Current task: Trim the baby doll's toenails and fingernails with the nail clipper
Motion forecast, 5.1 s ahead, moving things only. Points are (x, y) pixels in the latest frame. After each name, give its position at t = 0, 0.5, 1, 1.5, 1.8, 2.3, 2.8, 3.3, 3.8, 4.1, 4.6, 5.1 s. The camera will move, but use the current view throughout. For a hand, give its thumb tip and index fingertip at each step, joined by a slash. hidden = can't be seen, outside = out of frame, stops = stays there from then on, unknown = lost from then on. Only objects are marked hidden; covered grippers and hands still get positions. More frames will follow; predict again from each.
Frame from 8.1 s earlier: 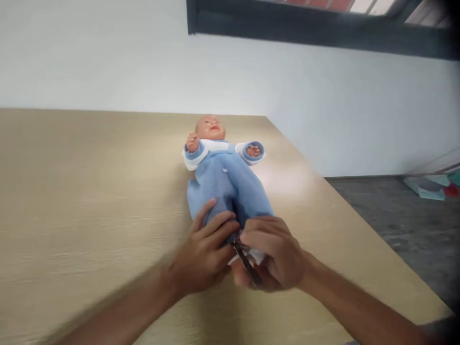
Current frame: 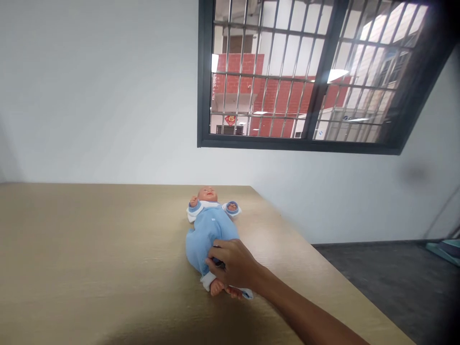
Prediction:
metal nail clipper: (218, 264) (219, 264) hidden hidden hidden (228, 238) (227, 254) (228, 270) (229, 290) (230, 293) stops

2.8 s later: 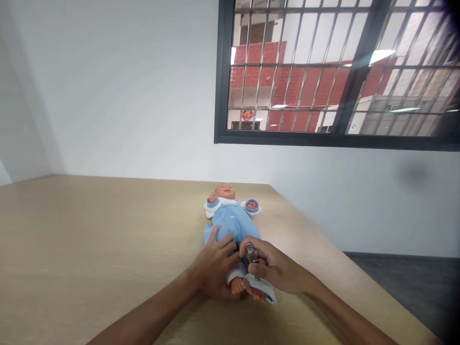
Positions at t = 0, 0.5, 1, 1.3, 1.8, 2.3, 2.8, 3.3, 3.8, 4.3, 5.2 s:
metal nail clipper: (251, 255) (252, 272) (253, 294) (254, 297) (253, 295) (254, 299) (250, 304) stops
left hand: (243, 293)/(243, 258) (240, 296)/(241, 268) (239, 293)/(237, 269) stops
right hand: (247, 268)/(244, 260) (244, 284)/(245, 265) (250, 303)/(250, 288) (251, 304)/(252, 294) (246, 309)/(244, 291) (244, 310)/(248, 300) (241, 317)/(246, 304) (242, 318)/(245, 296) (239, 309)/(242, 300) (238, 316)/(240, 295) (239, 310)/(243, 295)

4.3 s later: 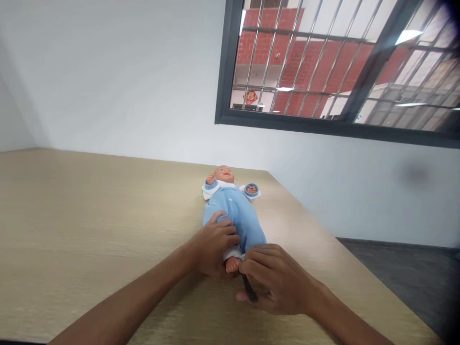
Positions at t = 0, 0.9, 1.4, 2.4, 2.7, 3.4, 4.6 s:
metal nail clipper: (248, 286) (249, 284) (250, 281) (250, 280) (249, 284) (249, 282) (250, 272)
left hand: (235, 272)/(232, 250) (236, 272)/(232, 250) (235, 272)/(232, 251) (235, 270)/(232, 251) (235, 272)/(233, 250) (235, 271)/(232, 250) (231, 271)/(231, 237)
right hand: (238, 295)/(239, 274) (238, 288)/(242, 274) (240, 286)/(241, 272) (241, 287)/(245, 279) (240, 294)/(243, 277) (240, 289)/(245, 279) (240, 285)/(246, 265)

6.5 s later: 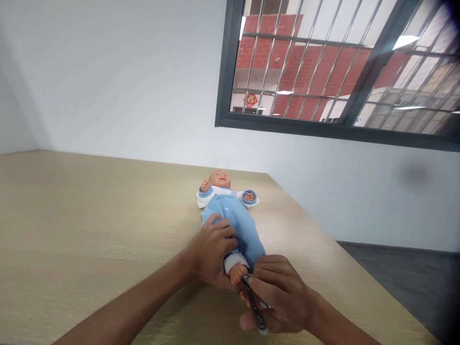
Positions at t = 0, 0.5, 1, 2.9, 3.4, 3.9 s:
right hand: (243, 329)/(246, 291) (242, 326)/(245, 290) (242, 326)/(246, 292) (240, 334)/(244, 288) (244, 342)/(245, 290) (238, 324)/(251, 295)

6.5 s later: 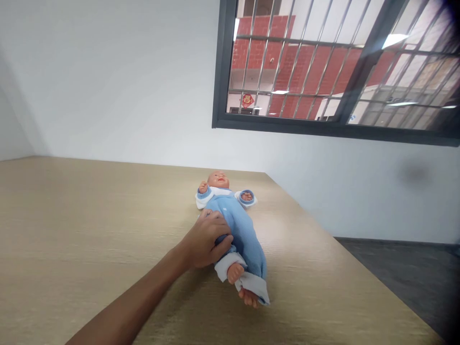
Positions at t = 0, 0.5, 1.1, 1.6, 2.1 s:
metal nail clipper: hidden (306, 219) (265, 258) (253, 305) (246, 306)
left hand: (232, 237)/(225, 244) (234, 243)/(231, 241) (228, 294)/(233, 250) (234, 281)/(227, 255) (234, 281)/(227, 255)

